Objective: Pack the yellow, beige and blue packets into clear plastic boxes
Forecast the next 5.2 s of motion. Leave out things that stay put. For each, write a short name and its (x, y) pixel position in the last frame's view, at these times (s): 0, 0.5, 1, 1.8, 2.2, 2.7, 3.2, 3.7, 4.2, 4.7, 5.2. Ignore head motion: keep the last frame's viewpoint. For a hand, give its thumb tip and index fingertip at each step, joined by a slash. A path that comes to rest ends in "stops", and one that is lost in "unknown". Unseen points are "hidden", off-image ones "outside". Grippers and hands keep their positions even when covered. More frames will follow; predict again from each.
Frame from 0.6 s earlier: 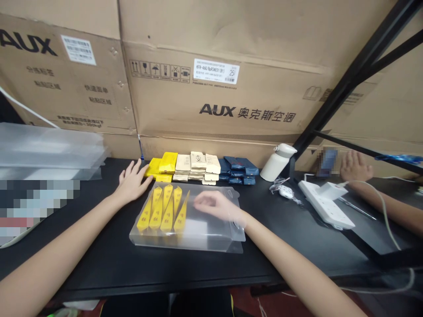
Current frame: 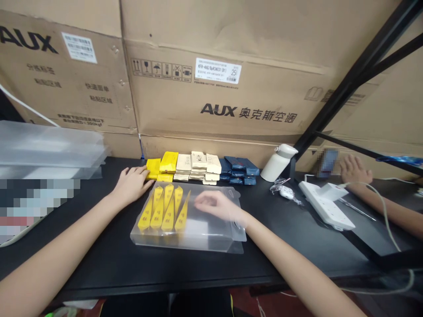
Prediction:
clear plastic box: (189, 218) (189, 218) (191, 218) (191, 223) (191, 223) (180, 207) (177, 204) (179, 206) (179, 208) (186, 217) (186, 213)
yellow packet: (153, 166) (152, 168) (148, 166) (195, 184) (200, 186) (230, 180) (215, 196) (199, 206) (193, 197) (196, 200) (203, 201)
left hand: (152, 180)/(148, 174) (149, 180)/(148, 180) (140, 169)/(142, 171) (178, 188)/(171, 188) (181, 199)/(181, 193) (171, 190)/(167, 178) (167, 188)/(162, 177) (161, 175)/(164, 178) (164, 177)/(166, 180) (171, 182)/(174, 184) (170, 181)/(173, 183)
right hand: (196, 207)/(194, 205) (199, 204)/(196, 203) (234, 211)/(230, 217) (207, 200)/(204, 182) (210, 194)/(206, 183) (234, 170)/(230, 169) (220, 187)/(218, 183) (225, 214)/(206, 189) (201, 199)/(195, 186) (199, 208)/(193, 195) (205, 200)/(204, 187)

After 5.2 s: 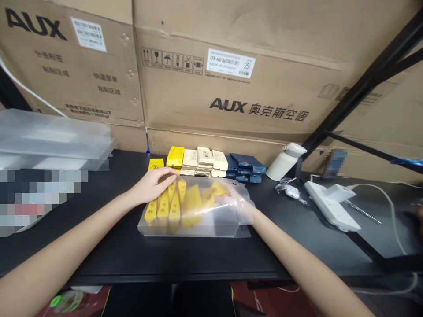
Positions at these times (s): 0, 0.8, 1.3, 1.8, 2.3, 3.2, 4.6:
clear plastic box: (194, 208) (203, 225) (204, 222) (193, 209) (192, 203) (192, 204) (178, 198)
yellow packet: (210, 197) (208, 210) (198, 204) (190, 193) (190, 188) hidden (178, 184)
yellow packet: (156, 164) (156, 164) (156, 164) (156, 164) (156, 165) (196, 177) (230, 193)
left hand: (178, 176)/(181, 178) (187, 189)/(191, 187) (187, 189)/(191, 186) (179, 184)/(179, 175) (160, 177)/(159, 161) (185, 189)/(187, 175) (163, 180)/(163, 173)
right hand: (213, 197)/(211, 183) (204, 202)/(199, 202) (199, 209)/(195, 196) (209, 194)/(205, 191) (224, 185)/(220, 185) (227, 176)/(225, 170) (232, 184)/(232, 184)

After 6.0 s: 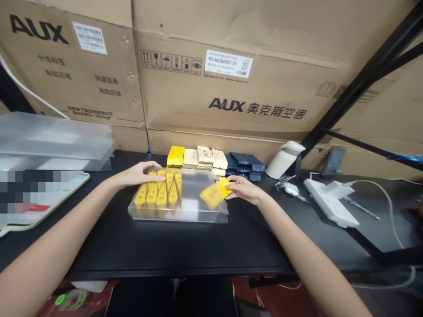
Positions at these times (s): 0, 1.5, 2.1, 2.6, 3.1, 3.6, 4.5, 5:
clear plastic box: (178, 196) (203, 213) (206, 212) (203, 213) (203, 211) (203, 212) (203, 212) (192, 207)
yellow packet: (178, 183) (198, 195) (203, 193) (201, 194) (200, 192) (200, 193) (200, 193) (191, 189)
yellow packet: (216, 193) (206, 215) (210, 211) (208, 213) (207, 211) (208, 211) (208, 211) (198, 207)
yellow packet: (176, 155) (176, 155) (176, 155) (176, 154) (170, 141) (199, 161) (211, 180) (231, 169)
left hand: (164, 179)/(164, 173) (184, 192)/(180, 183) (170, 173)/(169, 166) (171, 177)/(175, 167) (167, 167)/(166, 144) (182, 173)/(186, 161) (191, 194)/(198, 187) (183, 195)/(186, 174)
right hand: (224, 188)/(225, 183) (202, 206)/(201, 196) (233, 209)/(223, 214) (229, 209)/(220, 215) (238, 208)/(225, 211) (244, 168)/(242, 170) (219, 184)/(215, 177) (235, 167)/(238, 166)

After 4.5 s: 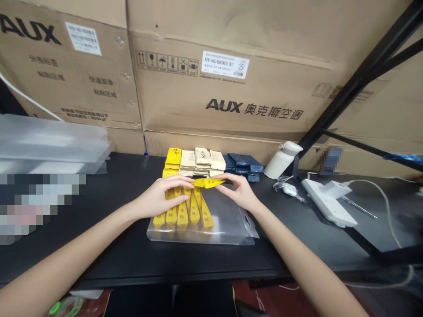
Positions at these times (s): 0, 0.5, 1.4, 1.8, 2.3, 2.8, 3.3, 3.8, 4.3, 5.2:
clear plastic box: (201, 217) (190, 210) (180, 204) stops
yellow packet: (198, 197) (189, 191) (178, 187) stops
yellow packet: (206, 215) (196, 210) (185, 204) stops
yellow packet: (209, 182) (229, 171) (237, 191) (213, 189) (208, 189) (212, 205) (213, 208) (210, 190) (202, 184) (197, 192)
left hand: (189, 197)/(196, 190) (180, 198)/(183, 176) (170, 193)/(172, 176) stops
right hand: (217, 186)/(213, 179) (233, 168)/(235, 167) (236, 181)/(236, 184) (223, 187)/(217, 183) (227, 193)/(214, 183) (222, 190)/(213, 181) (224, 205)/(212, 195) (220, 190)/(214, 185) (211, 191)/(210, 190) (206, 207)/(203, 197)

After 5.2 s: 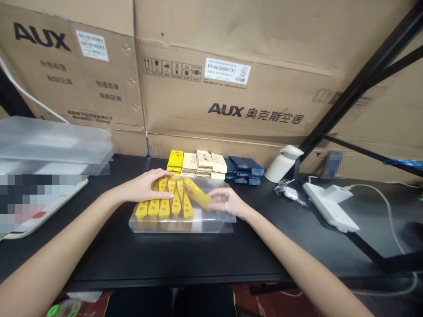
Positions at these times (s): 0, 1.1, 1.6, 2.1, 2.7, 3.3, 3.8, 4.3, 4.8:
clear plastic box: (182, 206) (187, 209) (191, 216) (194, 221) stops
yellow packet: (180, 188) (184, 192) (189, 196) (192, 199) stops
yellow packet: (187, 207) (191, 210) (196, 216) (200, 223) stops
yellow packet: (199, 195) (195, 196) (198, 199) (203, 208) (205, 210) (205, 210) (203, 207) stops
left hand: (172, 195)/(174, 177) (176, 199)/(179, 179) (181, 204)/(185, 183) (183, 206)/(187, 185) stops
right hand: (207, 209)/(204, 199) (208, 207)/(200, 188) (201, 200)/(196, 187) (203, 203)/(195, 190) (203, 196)/(195, 194) (203, 195)/(196, 194) (202, 198)/(195, 195) (201, 205)/(197, 195) (201, 205)/(197, 196)

